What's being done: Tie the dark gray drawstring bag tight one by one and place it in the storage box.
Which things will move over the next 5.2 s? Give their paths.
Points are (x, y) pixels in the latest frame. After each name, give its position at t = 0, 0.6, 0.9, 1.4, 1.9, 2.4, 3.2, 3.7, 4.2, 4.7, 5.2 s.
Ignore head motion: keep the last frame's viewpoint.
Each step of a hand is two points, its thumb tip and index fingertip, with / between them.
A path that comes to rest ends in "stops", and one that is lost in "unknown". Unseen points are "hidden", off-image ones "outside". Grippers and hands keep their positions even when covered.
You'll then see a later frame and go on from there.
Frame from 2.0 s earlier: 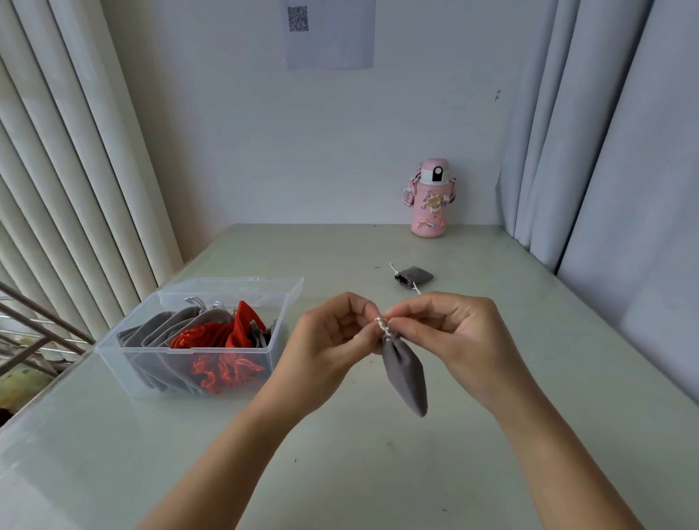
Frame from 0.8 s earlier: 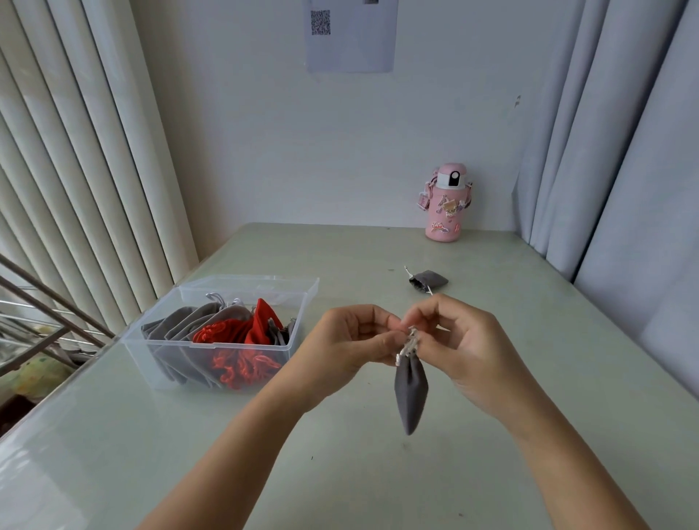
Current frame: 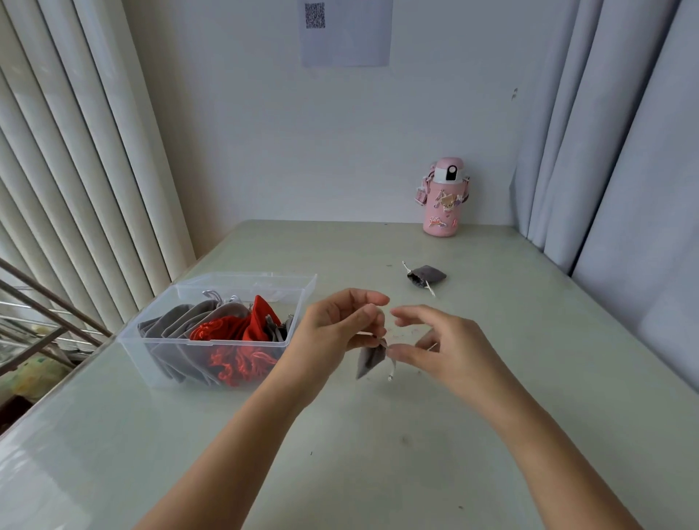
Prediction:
dark gray drawstring bag: (371, 358) (416, 363) (419, 360) (373, 348) (381, 346) (401, 341) (404, 352) (403, 370) (388, 357) (397, 349) (402, 361)
left hand: (373, 308)/(388, 304) (370, 346)/(381, 358) (374, 357)/(388, 357) (368, 299)/(374, 327) (374, 301)/(385, 294) (383, 306)/(383, 304) (388, 322)/(389, 316) (390, 327)/(395, 320) (388, 316)/(387, 298) (389, 304)/(394, 290) (384, 311)/(394, 321)
right hand: (383, 349)/(386, 313) (423, 330)/(421, 347) (422, 322)/(420, 337) (395, 341)/(389, 342) (413, 325)/(394, 324) (420, 315)/(397, 303) (399, 316)/(392, 312) (392, 322)/(387, 319) (392, 322)/(397, 306) (398, 310)/(397, 301) (395, 311)/(391, 312)

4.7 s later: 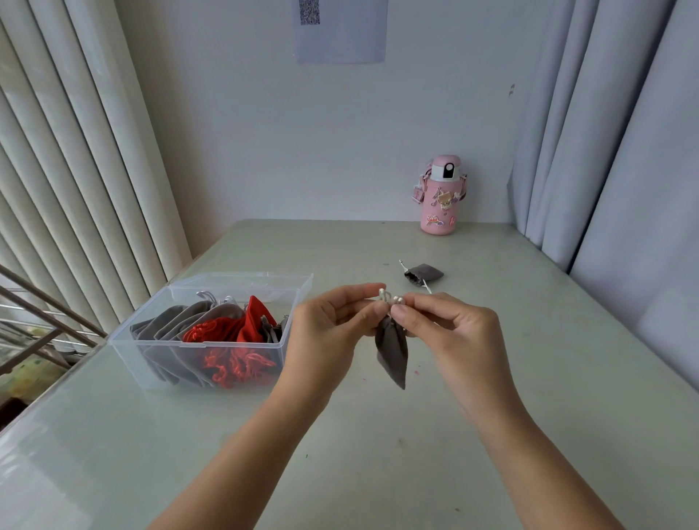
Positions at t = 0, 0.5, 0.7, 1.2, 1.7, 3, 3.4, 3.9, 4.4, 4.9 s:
dark gray drawstring bag: (392, 350) (398, 361) (396, 355) (400, 363) (402, 359) (409, 335) (368, 394) (391, 372) (388, 364) (384, 297)
left hand: (384, 304)/(389, 289) (380, 311)/(390, 321) (379, 325)/(381, 329) (379, 305)/(391, 326) (368, 307)/(384, 328) (385, 303)/(395, 304) (371, 348)/(376, 357) (382, 318)/(388, 334) (381, 346)/(382, 358) (371, 335)/(388, 328)
right hand: (394, 310)/(392, 301) (391, 311)/(386, 312) (394, 315)/(389, 320) (397, 307)/(391, 318) (393, 313)/(379, 301) (399, 306)/(392, 305) (367, 362)/(365, 354) (383, 324)/(381, 322) (371, 341)/(368, 342) (377, 330)/(391, 316)

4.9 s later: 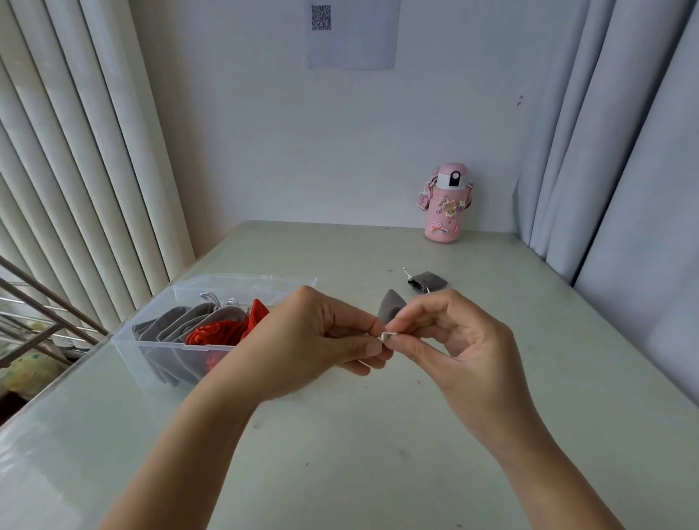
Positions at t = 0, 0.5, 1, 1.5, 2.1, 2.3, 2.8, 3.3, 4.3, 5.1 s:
dark gray drawstring bag: (391, 307) (396, 293) (387, 299) (379, 317) (383, 354) (385, 369) (390, 413) (395, 401) (436, 352) (446, 382)
left hand: (377, 345)/(395, 339) (394, 331)/(398, 337) (388, 328)/(398, 329) (386, 336)/(388, 347) (342, 397)/(357, 410) (362, 386)/(370, 403) (373, 385)/(379, 406) (383, 393)/(392, 401) (409, 361)/(427, 375) (416, 375)/(418, 387)
right hand: (383, 341)/(399, 327) (393, 334)/(390, 320) (403, 324)/(406, 326) (391, 332)/(392, 341) (351, 379)/(359, 383) (371, 368)/(376, 369) (381, 372)/(381, 364) (396, 375)/(397, 379) (421, 348)/(419, 351) (432, 372)/(431, 351)

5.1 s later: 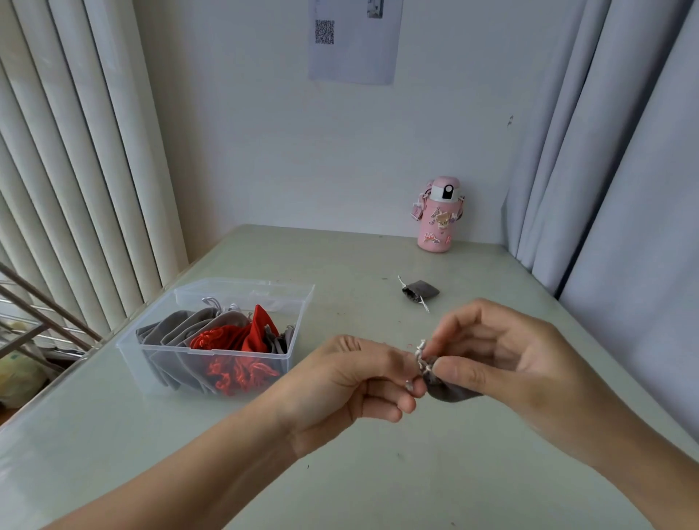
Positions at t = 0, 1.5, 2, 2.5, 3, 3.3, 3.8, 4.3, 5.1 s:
dark gray drawstring bag: (450, 388) (445, 439) (444, 451) (464, 455) (475, 441) (495, 454) (519, 463) (487, 436) (446, 413)
left hand: (422, 382)/(424, 392) (427, 371)/(423, 379) (432, 373)/(435, 365) (441, 371)/(445, 352) (457, 374)/(457, 362) (452, 379)/(458, 371) (460, 396)/(462, 379) (454, 349)/(461, 335) (446, 330)/(447, 325)
right hand: (439, 378)/(435, 359) (431, 383)/(419, 383) (459, 392)/(441, 387) (463, 391)/(456, 393) unknown

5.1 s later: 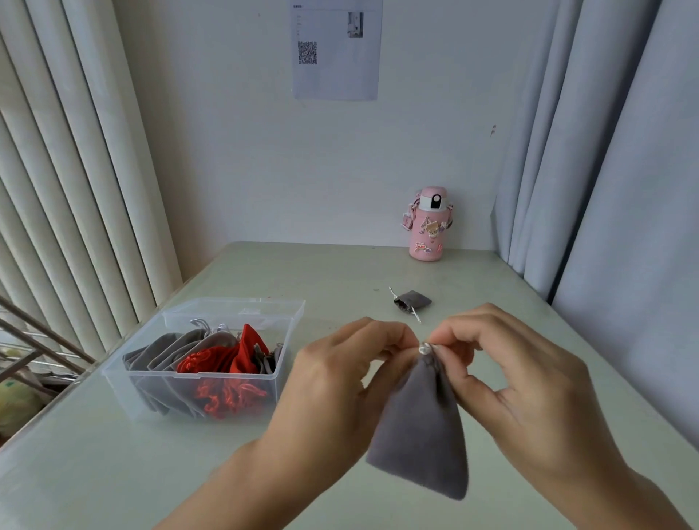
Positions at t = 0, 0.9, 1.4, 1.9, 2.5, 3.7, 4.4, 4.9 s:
dark gray drawstring bag: (422, 432) (488, 349) (404, 371) (297, 320) (278, 330) (272, 351) (274, 352) (271, 356)
left hand: (420, 347)/(421, 342) (421, 364)/(411, 377) (354, 365)/(352, 379) (289, 306)/(291, 312) (276, 331)/(270, 341) (262, 351)/(266, 343) (277, 350)/(275, 352) (323, 301)/(329, 302)
right hand: (441, 338)/(436, 342) (444, 370)/(433, 368) (382, 399)/(383, 341) (307, 309)/(317, 310) (290, 353)/(282, 355) (318, 365)/(290, 356) (311, 363)/(291, 360) (415, 330)/(414, 320)

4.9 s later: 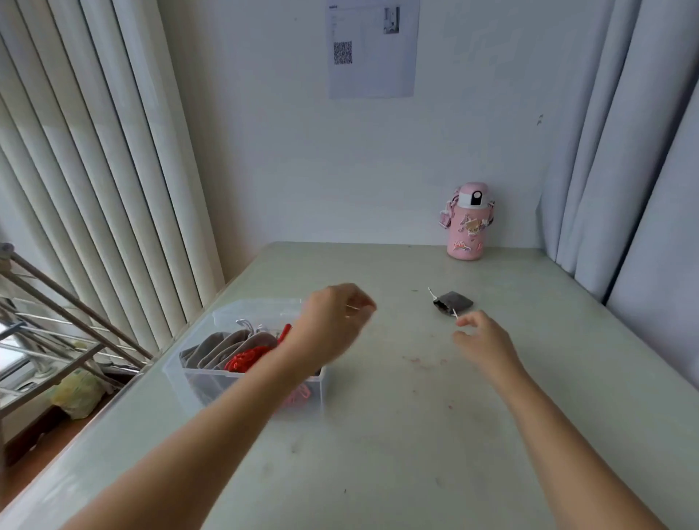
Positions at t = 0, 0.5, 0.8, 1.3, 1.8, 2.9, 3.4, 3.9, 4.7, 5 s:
dark gray drawstring bag: (453, 303) (452, 301) (449, 323) (450, 396) (443, 378) (421, 366) (468, 436) (460, 431) (462, 435) (439, 433)
left hand: (366, 304)/(371, 305) (419, 362)/(412, 344) (415, 349)/(420, 347) (428, 354)/(432, 363) (411, 354)/(416, 358) (375, 337)/(389, 346) (427, 356)/(440, 374) (441, 375)/(446, 400) (444, 381)/(453, 376) (436, 373)/(437, 375)
right hand: (458, 334)/(456, 322) (456, 326)/(456, 328) (452, 338)/(449, 332) (443, 371)/(435, 363) (459, 373)/(454, 355) (472, 381)/(497, 406) (475, 367)/(465, 376) (444, 384)/(442, 381) (450, 375)/(450, 393) (452, 366)/(441, 393)

